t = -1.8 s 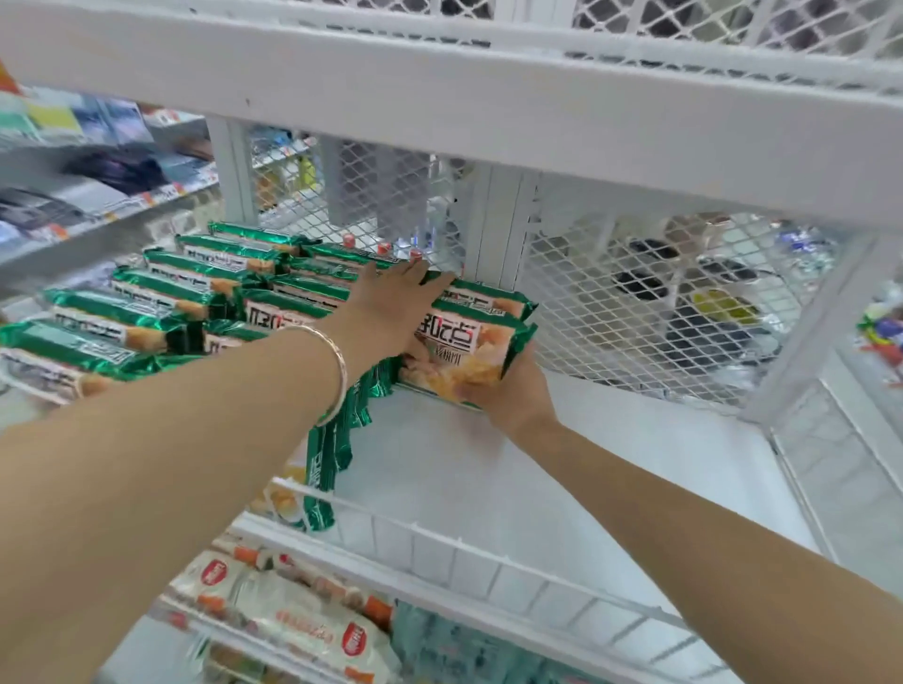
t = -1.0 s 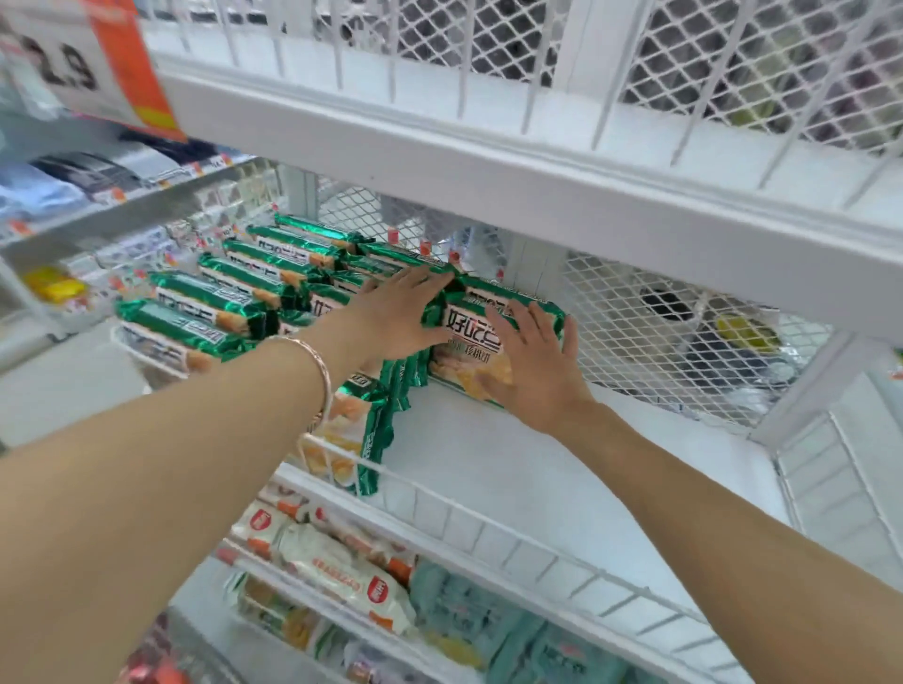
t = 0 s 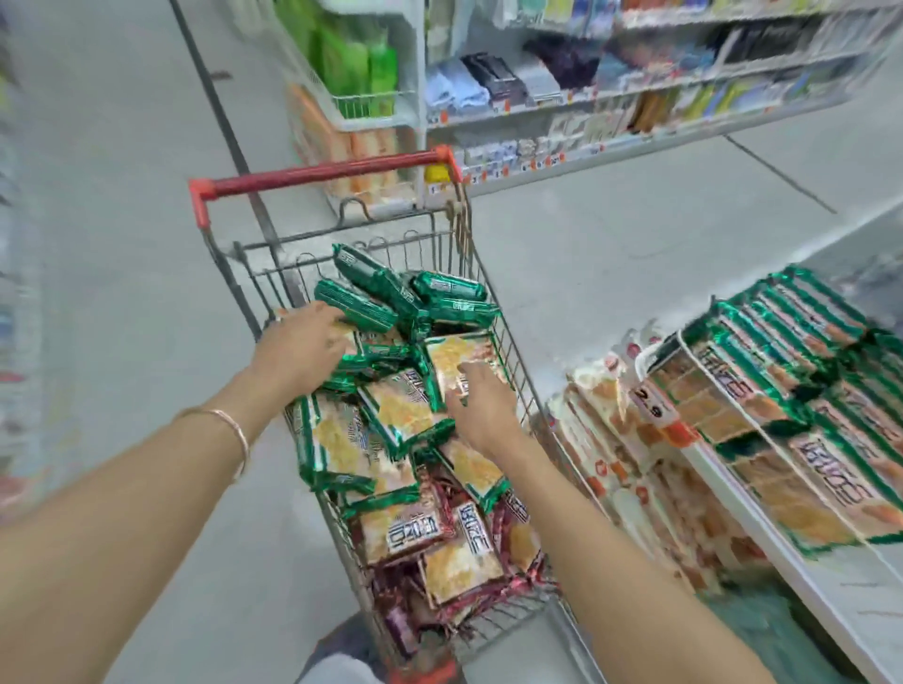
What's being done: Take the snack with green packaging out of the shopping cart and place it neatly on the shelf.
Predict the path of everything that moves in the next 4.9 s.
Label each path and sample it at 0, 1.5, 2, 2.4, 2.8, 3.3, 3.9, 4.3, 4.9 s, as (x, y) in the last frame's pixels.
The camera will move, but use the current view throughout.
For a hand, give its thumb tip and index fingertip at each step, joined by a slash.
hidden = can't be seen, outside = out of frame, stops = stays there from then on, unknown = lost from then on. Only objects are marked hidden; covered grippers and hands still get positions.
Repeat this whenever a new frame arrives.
green snack pack: (322, 338) (166, 308) (198, 304) (371, 321) (671, 405) outside outside outside hidden
green snack pack: (356, 305) (333, 320) (242, 252) (393, 252) (739, 348) outside outside outside outside
left hand: (347, 336)/(340, 315) (138, 294)/(154, 301) (194, 264)/(225, 286) (330, 204)/(374, 257) (733, 295)/(719, 339) outside (890, 514)/outside (895, 522)/outside (828, 433)/(852, 390)
right hand: (448, 391)/(463, 366) (358, 360)/(351, 315) (222, 258)/(247, 282) (377, 258)/(436, 230) (767, 334)/(725, 359) outside outside outside outside

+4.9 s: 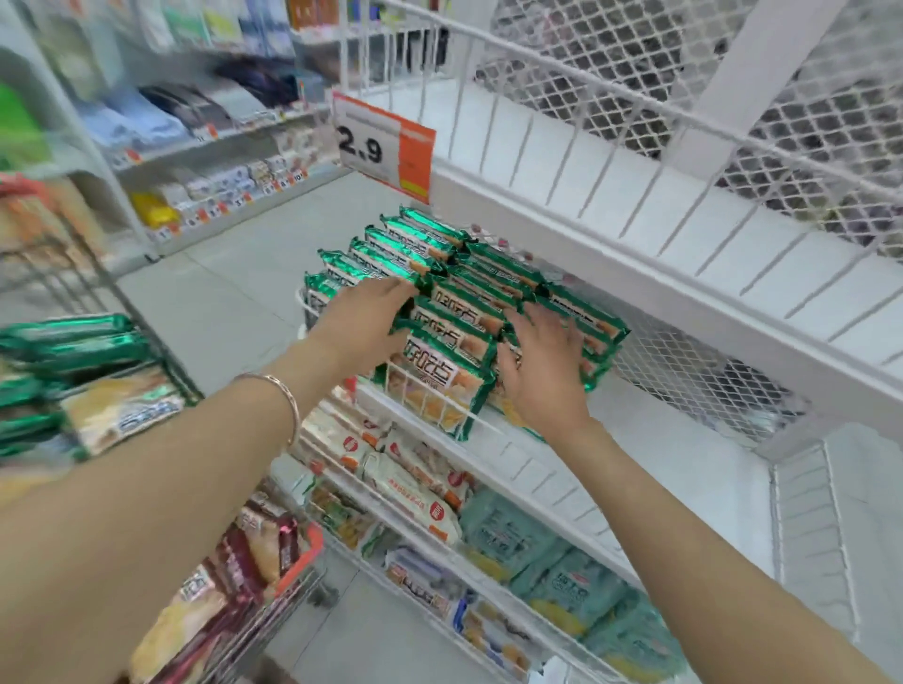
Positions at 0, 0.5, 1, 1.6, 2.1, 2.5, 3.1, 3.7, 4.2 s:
green snack pack: hidden outside outside outside outside outside outside (285, 318) (619, 360)
green snack pack: (42, 491) (42, 491) (42, 491) (42, 491) (42, 491) (51, 482) (69, 366) (337, 343) (600, 411)
green snack pack: (95, 404) (95, 404) (128, 408) (126, 419) (130, 402) stops
left hand: (404, 332)/(416, 292) outside outside outside outside outside outside (312, 331)/(317, 341) (596, 437)/(555, 336)
right hand: (503, 346)/(509, 313) (66, 405)/(69, 368) (112, 412)/(148, 446) (124, 432)/(139, 437) (69, 348)/(81, 370) (57, 482)/(101, 496) (101, 364)/(88, 380) (342, 318)/(373, 347) (602, 432)/(654, 394)

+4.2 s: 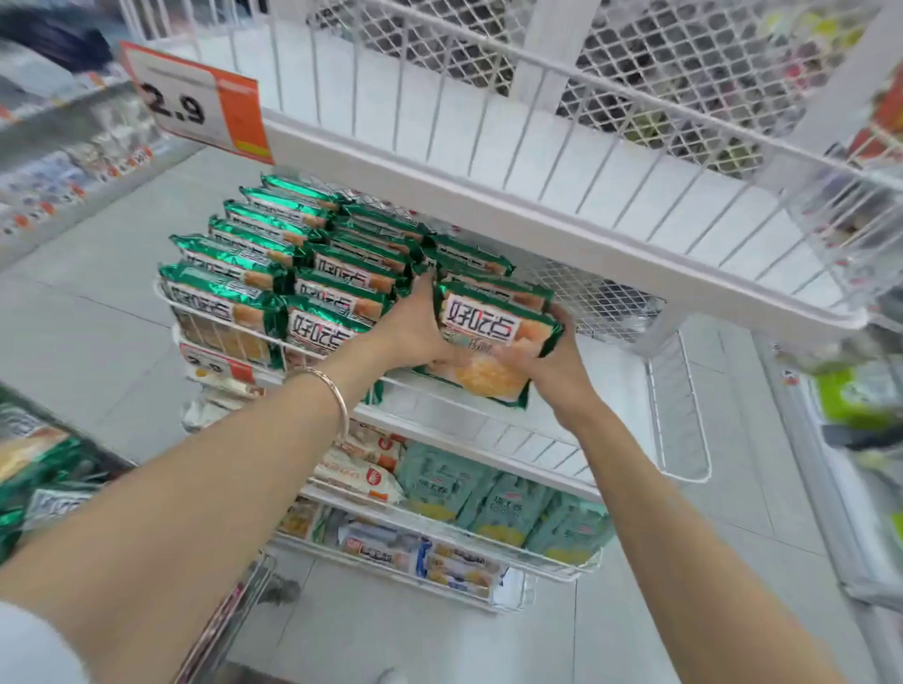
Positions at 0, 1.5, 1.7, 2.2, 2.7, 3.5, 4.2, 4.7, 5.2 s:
green snack pack: (494, 292) (422, 336) (422, 336) hidden hidden hidden hidden hidden hidden
green snack pack: (487, 343) (424, 388) stops
green snack pack: outside outside outside outside outside outside outside (374, 322) (600, 297)
green snack pack: (68, 534) (68, 534) (68, 534) (68, 534) (68, 534) (67, 534) outside (453, 326) (579, 355)
left hand: (484, 367)/(434, 281) (342, 349)/(320, 289) (154, 397)/(137, 339) outside outside outside outside (445, 280)/(415, 290) (573, 343)/(563, 255)
right hand: (490, 361)/(531, 317) (401, 346)/(399, 311) (267, 392)/(257, 350) outside outside (30, 556)/(133, 535) outside/(24, 415) (484, 314)/(462, 337) (587, 370)/(608, 330)

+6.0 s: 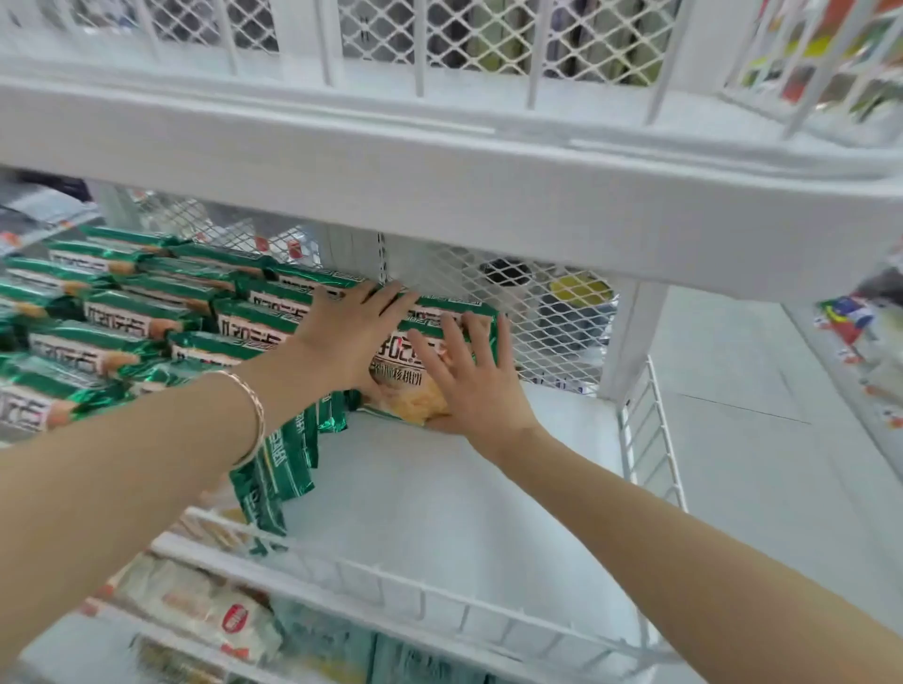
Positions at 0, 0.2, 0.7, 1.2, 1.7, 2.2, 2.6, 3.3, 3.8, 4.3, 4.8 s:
green snack pack: outside outside outside outside outside outside outside outside outside outside (150, 504)
green snack pack: hidden hidden hidden hidden outside outside outside outside outside outside (195, 373)
left hand: (390, 407)/(413, 284) (375, 407)/(412, 282) (344, 357)/(339, 277) outside outside outside outside outside outside outside (216, 283)/(227, 294)
right hand: (428, 439)/(424, 331) (431, 430)/(416, 338) (352, 380)/(369, 311) outside outside outside outside outside outside outside (294, 384)/(302, 383)

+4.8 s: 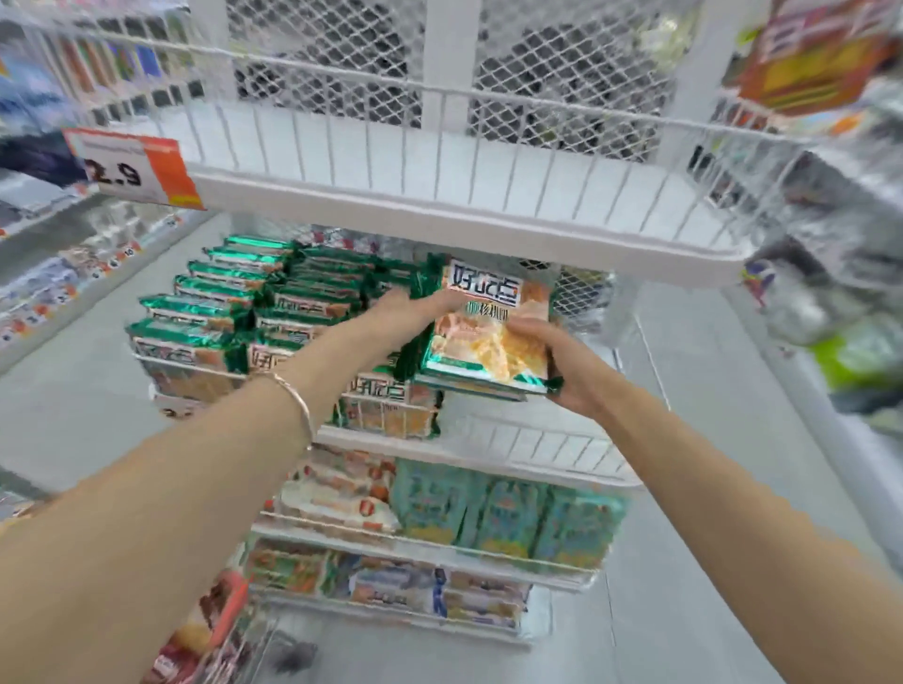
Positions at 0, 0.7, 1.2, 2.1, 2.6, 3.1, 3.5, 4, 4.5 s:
green snack pack: (466, 384) (506, 329) (490, 325) hidden hidden hidden hidden hidden hidden
green snack pack: (488, 327) (487, 374) (475, 370) (458, 375) stops
left hand: (474, 288)/(412, 289) (475, 382)/(464, 304) (464, 383)/(472, 300) outside outside outside outside outside outside
right hand: (503, 332)/(496, 333) (497, 382)/(531, 325) (480, 395)/(485, 322) (7, 625)/(7, 555) outside outside outside outside outside

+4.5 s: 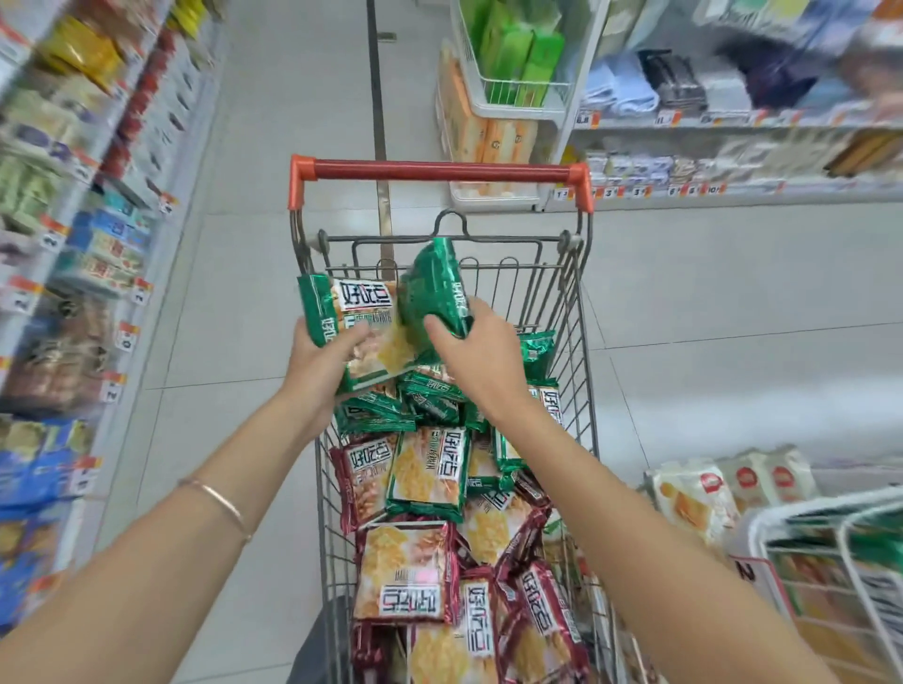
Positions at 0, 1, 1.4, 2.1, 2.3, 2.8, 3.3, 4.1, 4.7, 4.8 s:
green snack pack: (360, 329) (598, 595) outside outside outside outside outside outside hidden hidden
green snack pack: (437, 293) (688, 584) hidden outside outside outside outside outside hidden hidden
left hand: (367, 325)/(340, 313) (666, 542)/(573, 431) unknown
right hand: (430, 316)/(446, 318) (696, 681)/(667, 612) outside outside outside outside outside outside (495, 470)/(515, 434) (495, 416)/(521, 389)

